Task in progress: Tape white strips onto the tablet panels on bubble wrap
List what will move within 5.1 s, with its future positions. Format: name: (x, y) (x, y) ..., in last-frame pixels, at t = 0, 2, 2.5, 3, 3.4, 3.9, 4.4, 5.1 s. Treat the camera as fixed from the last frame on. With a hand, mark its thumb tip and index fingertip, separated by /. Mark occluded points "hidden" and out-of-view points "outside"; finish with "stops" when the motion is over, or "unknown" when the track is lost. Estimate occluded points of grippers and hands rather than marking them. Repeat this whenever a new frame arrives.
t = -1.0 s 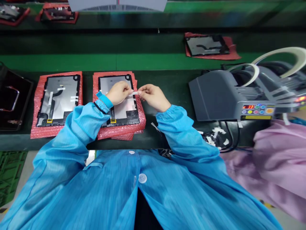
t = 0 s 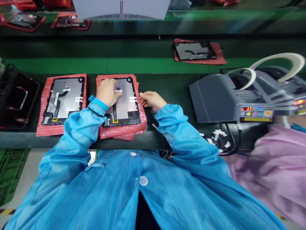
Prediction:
black-framed silver tablet panel: (195, 50) hidden (125, 100) (124, 102) stops
red bubble wrap sheet: (199, 54) hidden (125, 112) (123, 110) stops
white tape strip: (240, 127) (240, 127) (240, 127) (243, 125) (214, 109) (120, 92) stops
white tape strip: hidden hidden hidden hidden hidden hidden (234, 125) (253, 126)
left hand: (117, 94)/(114, 89) (123, 87)/(119, 89) (109, 82)/(106, 86) unknown

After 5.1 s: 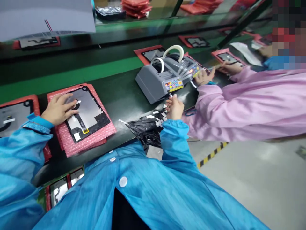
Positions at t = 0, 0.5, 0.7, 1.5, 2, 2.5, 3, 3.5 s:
white tape strip: (171, 96) (180, 93) (183, 93) (97, 92) (96, 93) (98, 95) (92, 100) (92, 103)
white tape strip: hidden (172, 95) (172, 95) (98, 105) (98, 106) (99, 107) (96, 107) (96, 107)
left hand: (74, 108)/(77, 104) (90, 105)/(87, 97) (96, 107)/(94, 100) (95, 106)/(93, 110) (93, 106)/(93, 110) (95, 107)/(95, 111) (94, 99)/(91, 103) (92, 103)/(92, 106)
right hand: (172, 92)/(170, 101) (178, 93)/(178, 97) (174, 92)/(180, 96) (97, 105)/(105, 94) (96, 105)/(102, 95) (100, 107)/(102, 97) (95, 105)/(98, 102) (96, 102)/(98, 103)

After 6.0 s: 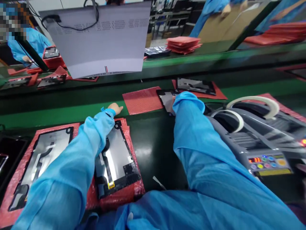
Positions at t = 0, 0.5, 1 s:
black-framed silver tablet panel: hidden (157, 81) (151, 103)
red bubble wrap sheet: (142, 100) (129, 100) (109, 159)
left hand: (122, 108)/(118, 110) (115, 98)/(116, 97) (86, 131)/(92, 128)

